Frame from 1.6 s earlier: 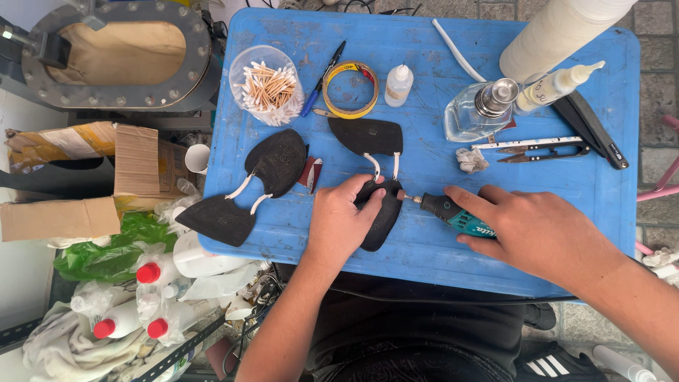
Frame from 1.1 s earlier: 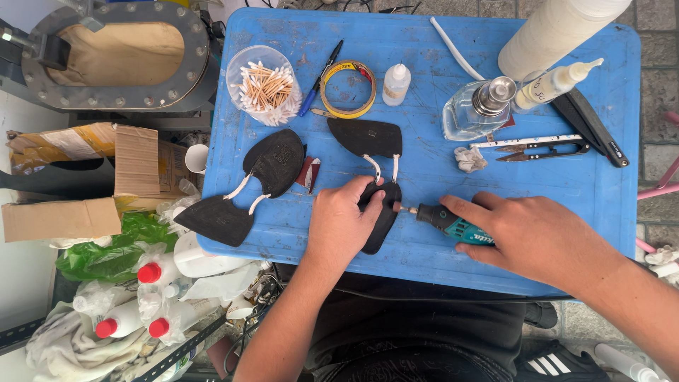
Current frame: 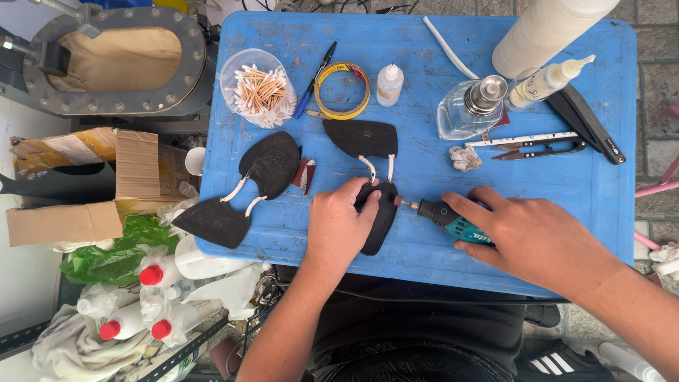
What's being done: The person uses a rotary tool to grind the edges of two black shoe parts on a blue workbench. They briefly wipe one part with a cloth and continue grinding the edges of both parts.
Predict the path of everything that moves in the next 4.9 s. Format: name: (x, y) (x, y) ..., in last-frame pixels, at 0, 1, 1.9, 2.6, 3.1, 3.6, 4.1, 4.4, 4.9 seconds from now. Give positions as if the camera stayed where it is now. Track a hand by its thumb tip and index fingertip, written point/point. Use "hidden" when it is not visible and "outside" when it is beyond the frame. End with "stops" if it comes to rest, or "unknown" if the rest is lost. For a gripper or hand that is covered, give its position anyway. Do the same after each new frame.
teal and black rotary tool: (454, 221) (455, 221) (461, 214) (458, 225) (456, 222) (455, 225) (454, 242) (454, 241) (456, 222)
right hand: (461, 250)/(446, 194) (461, 253)/(447, 195) (466, 243)/(452, 187) (464, 250)/(446, 197) (464, 248)/(446, 196) (463, 253)/(449, 200) (458, 265)/(442, 210) (463, 266)/(445, 213) (460, 251)/(447, 194)

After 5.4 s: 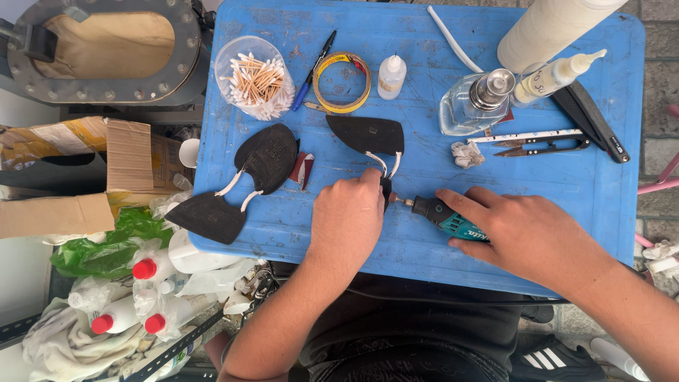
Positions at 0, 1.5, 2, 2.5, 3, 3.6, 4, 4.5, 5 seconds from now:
teal and black rotary tool: (451, 220) (449, 225) (446, 236) (448, 230) (449, 234) (450, 235) (450, 242) (453, 238) (454, 227)
right hand: (452, 248)/(438, 189) (453, 252)/(439, 195) (450, 262)/(434, 206) (450, 258)/(438, 203) (454, 261)/(440, 206) (454, 263)/(440, 208) (454, 268)/(440, 210) (457, 265)/(444, 208) (457, 258)/(448, 201)

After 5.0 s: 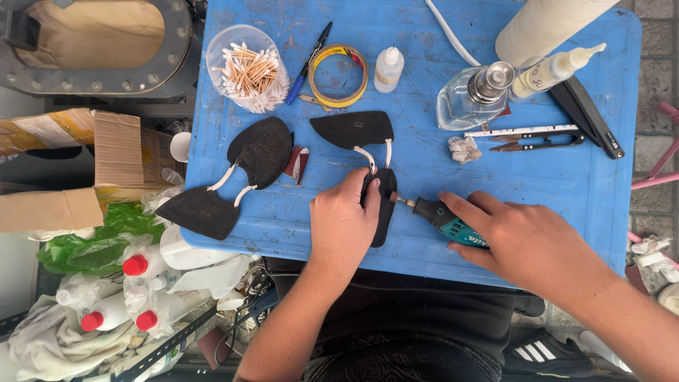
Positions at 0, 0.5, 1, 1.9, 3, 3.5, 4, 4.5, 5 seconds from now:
teal and black rotary tool: (450, 223) (450, 237) (469, 227) (472, 232) (457, 215) (452, 222) (453, 218) (450, 231) (453, 225)
black two-pad shoe sole part with white links: (386, 183) (387, 182) (384, 187) (390, 187) (394, 170) stops
left hand: (375, 180)/(370, 175) (377, 180)/(372, 173) (373, 189)/(365, 156) (380, 212)/(391, 171) (400, 226)/(385, 153) (399, 230)/(378, 156) (397, 229)/(376, 154) (396, 230)/(371, 150) (398, 232)/(368, 147)
right hand: (452, 254)/(444, 197) (455, 264)/(443, 206) (462, 260)/(459, 199) (467, 265)/(458, 201) (454, 241)/(442, 184) (457, 252)/(430, 194) (456, 247)/(433, 189) (453, 256)/(427, 199) (453, 254)/(427, 196)

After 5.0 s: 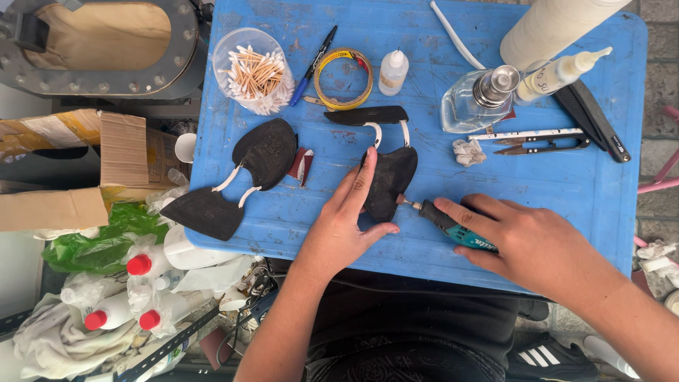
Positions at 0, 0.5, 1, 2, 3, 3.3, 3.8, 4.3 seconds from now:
left hand: (401, 234)/(372, 149) (403, 234)/(370, 148) (403, 232)/(373, 152) (403, 231)/(371, 149) (402, 232)/(369, 148) (403, 232)/(371, 149) (404, 229)/(382, 151) (403, 229)/(386, 147)
right hand: (456, 257)/(431, 199) (456, 258)/(430, 200) (465, 250)/(440, 193) (462, 257)/(437, 202) (458, 261)/(435, 205) (463, 260)/(439, 204) (476, 253)/(443, 196) (471, 255)/(439, 201)

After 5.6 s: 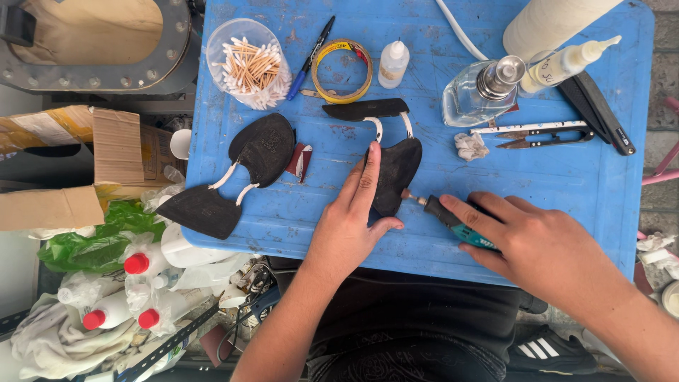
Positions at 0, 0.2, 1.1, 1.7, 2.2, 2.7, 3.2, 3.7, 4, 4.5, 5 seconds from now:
teal and black rotary tool: (460, 225) (460, 227) (456, 232) (457, 232) (454, 243) (458, 237) (496, 228) (468, 223) (461, 224) stops
black two-pad shoe sole part with white links: (399, 164) (397, 164) (392, 166) (390, 166) (386, 169) (381, 172) (390, 183) (392, 158) (387, 159) stops
left hand: (407, 229)/(373, 144) (408, 229)/(369, 142) (407, 232)/(362, 147) (407, 231)/(357, 150) (409, 232)/(349, 155) (411, 231)/(343, 165) (387, 249)/(387, 191) (395, 213)/(383, 167) (399, 215)/(379, 168) (399, 215)/(373, 168) (399, 215)/(373, 168)
right hand: (470, 256)/(443, 202) (469, 255)/(441, 201) (464, 261)/(433, 205) (461, 261)/(437, 203) (460, 268)/(431, 209) (462, 263)/(438, 205) (491, 263)/(479, 195) (463, 252)/(448, 194) (456, 251)/(441, 195) stops

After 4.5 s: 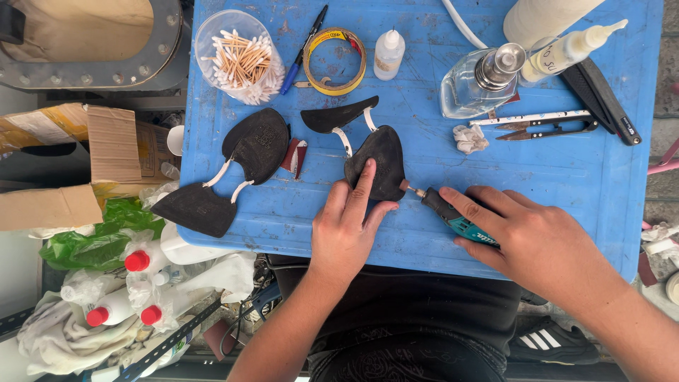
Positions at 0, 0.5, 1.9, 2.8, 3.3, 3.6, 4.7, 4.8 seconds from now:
teal and black rotary tool: (460, 219) (460, 220) (461, 229) (483, 227) (463, 220) stops
right hand: (457, 247)/(437, 190) (456, 247)/(438, 191) (461, 255)/(442, 198) (479, 261)/(463, 197) (457, 250)/(443, 190) stops

